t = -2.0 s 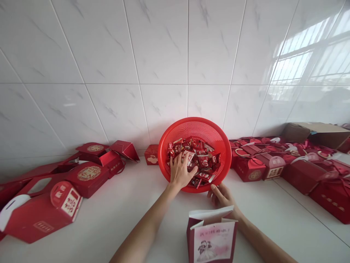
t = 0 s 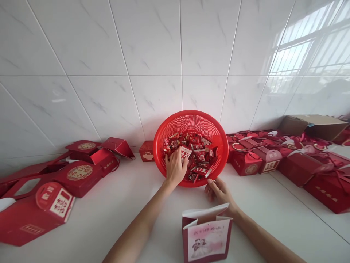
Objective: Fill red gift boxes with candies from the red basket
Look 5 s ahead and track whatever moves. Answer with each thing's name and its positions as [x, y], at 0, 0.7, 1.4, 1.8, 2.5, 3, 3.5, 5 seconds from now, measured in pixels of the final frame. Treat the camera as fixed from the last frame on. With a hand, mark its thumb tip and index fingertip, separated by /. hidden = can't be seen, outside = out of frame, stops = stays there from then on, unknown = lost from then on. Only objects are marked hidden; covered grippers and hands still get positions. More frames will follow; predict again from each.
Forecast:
white candy packet with red characters: [185, 154] [185, 152] [192, 150] [213, 146] [214, 145] [213, 145] [208, 147] [208, 145]
red candy packet with white dots: hidden hidden hidden hidden hidden hidden [185, 150] [192, 146]
left hand: [185, 157]/[182, 147] [184, 158]/[182, 147] [187, 152]/[186, 143] [178, 150]/[180, 147] [184, 160]/[189, 154] [185, 152]/[188, 153] [184, 141]/[185, 140] [193, 148]/[192, 141]
right hand: [209, 178]/[208, 186] [215, 165]/[215, 170] [195, 146]/[196, 149] [213, 139]/[213, 138] [215, 137]/[213, 135] [211, 145]/[211, 139] [204, 145]/[202, 141] [197, 145]/[196, 141]

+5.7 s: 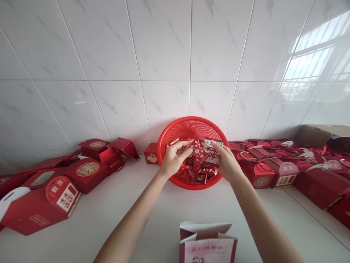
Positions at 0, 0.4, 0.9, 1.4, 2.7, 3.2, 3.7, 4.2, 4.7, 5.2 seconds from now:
red plastic basket: [194, 153] [194, 153] [194, 153] [194, 153] [194, 153] [194, 153] [194, 153] [194, 153] [194, 153] [194, 163]
white candy packet with red characters: [213, 152] [215, 150] [218, 147] [213, 152] hidden hidden hidden hidden hidden hidden
red candy packet with white dots: [199, 151] [190, 147] hidden hidden hidden hidden hidden hidden hidden hidden
red candy packet with black label: hidden hidden hidden hidden [217, 196] [209, 203] [208, 202] [208, 204] stops
left hand: [194, 148]/[195, 146] [185, 146]/[185, 140] [197, 173]/[199, 165] [192, 175]/[195, 167] [186, 166]/[191, 165] [189, 169]/[192, 167] [190, 168]/[191, 165] [188, 167]/[192, 166] [188, 163]/[189, 161] [183, 148]/[184, 146]
right hand: [209, 140]/[204, 142] [211, 146]/[210, 144] [213, 143]/[213, 142] [204, 165]/[194, 166] [209, 184]/[212, 192] [202, 197]/[207, 206] [202, 195]/[204, 200] [202, 195]/[204, 201] [203, 197]/[205, 203] [203, 196]/[205, 204]

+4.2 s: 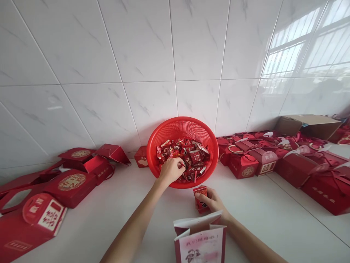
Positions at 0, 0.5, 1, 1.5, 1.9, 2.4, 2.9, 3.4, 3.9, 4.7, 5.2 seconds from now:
red plastic basket: [183, 152] [183, 152] [186, 161] [187, 163] [188, 163] [187, 163] [188, 164] [186, 163] [178, 166] [179, 164] [191, 160]
red candy packet with black label: [201, 199] [202, 198] [202, 200] [203, 201] [202, 201] [202, 199] [202, 198] [209, 196] [230, 187] [216, 194] [212, 194]
left hand: [181, 166]/[184, 164] [180, 162]/[182, 160] [174, 149]/[175, 146] [173, 147]/[175, 150] [174, 152]/[177, 148] [193, 170]/[198, 165] [200, 171]/[202, 166] [201, 165]/[199, 158] [200, 160]/[198, 160] [188, 156]/[189, 152] [185, 167]/[187, 171]
right hand: [195, 191]/[197, 197] [196, 193]/[199, 198] [196, 192]/[199, 199] [196, 195]/[199, 200] [196, 195]/[199, 201] [196, 196]/[200, 203] [197, 198]/[200, 202] [203, 192]/[206, 198] [223, 177]/[223, 182] [208, 186]/[207, 192] [205, 186]/[201, 186]

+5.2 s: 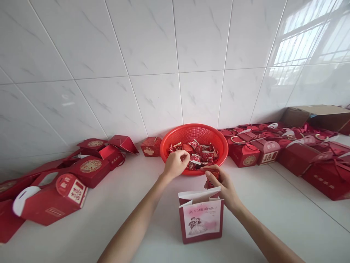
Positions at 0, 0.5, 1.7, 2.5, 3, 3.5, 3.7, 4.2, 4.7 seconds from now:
red plastic basket: [194, 149] [184, 150] [184, 142] [183, 142] [184, 143] [184, 143] [183, 143] [175, 144] [176, 143]
red candy packet with black label: [212, 177] [213, 169] [201, 172] [204, 180] [204, 181] [207, 179] [209, 177] [209, 177] [205, 181]
left hand: [188, 155]/[190, 159] [198, 170]/[196, 173] [188, 175]/[191, 168] [182, 162]/[187, 160] [191, 163]/[193, 153] [193, 156]/[195, 157] [195, 160]/[194, 157] [190, 150]/[195, 153] [197, 157]/[195, 156]
right hand: [206, 169]/[203, 171] [208, 164]/[206, 165] [197, 163]/[196, 167] [200, 173]/[198, 175] [200, 173]/[198, 176] [203, 173]/[202, 177] [206, 170]/[204, 174] [204, 170]/[204, 174] [201, 174]/[201, 178]

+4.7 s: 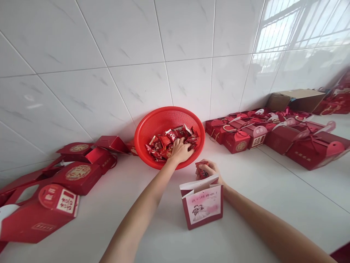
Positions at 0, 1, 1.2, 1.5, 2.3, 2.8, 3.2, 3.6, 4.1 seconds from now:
red plastic basket: [170, 137] [169, 138] [169, 139] [169, 139] [168, 139] [172, 139] [172, 140] [172, 141] [172, 145]
red candy packet with black label: [202, 170] [205, 138] [203, 136] [203, 137] [205, 140] [204, 142] [204, 143] [206, 144] [209, 147]
left hand: [192, 149]/[190, 149] [187, 148]/[189, 147] [188, 150]/[190, 149] [189, 152]/[190, 149] [187, 142]/[189, 141] [191, 147]/[194, 144] [194, 151]/[192, 145] [191, 147]/[193, 147] [188, 145]/[189, 137]
right hand: [198, 165]/[199, 168] [205, 132]/[203, 132] [202, 128]/[200, 129] [202, 129]/[201, 130] [203, 133]/[203, 134] [202, 136]/[202, 137] [203, 138]/[204, 140] [201, 138]/[202, 140] [200, 142]/[201, 144]

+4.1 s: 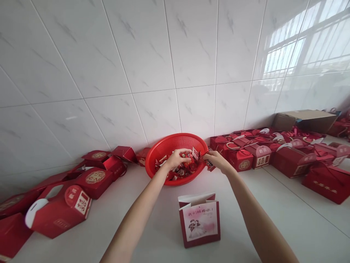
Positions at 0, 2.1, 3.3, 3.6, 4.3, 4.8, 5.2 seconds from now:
red plastic basket: [177, 159] [181, 162] [183, 165] [188, 164] [193, 160] [192, 160] [196, 160]
left hand: [192, 160]/[193, 152] [194, 181]/[191, 182] [196, 187]/[192, 184] [199, 187]/[195, 184] [201, 187]/[198, 184] [200, 184]/[198, 178] [201, 188]/[197, 185]
right hand: [202, 158]/[203, 160] [193, 170]/[194, 172] [190, 172]/[194, 174] [191, 170]/[196, 174] [194, 166]/[195, 168] [172, 176]/[170, 168] [191, 153]/[189, 151]

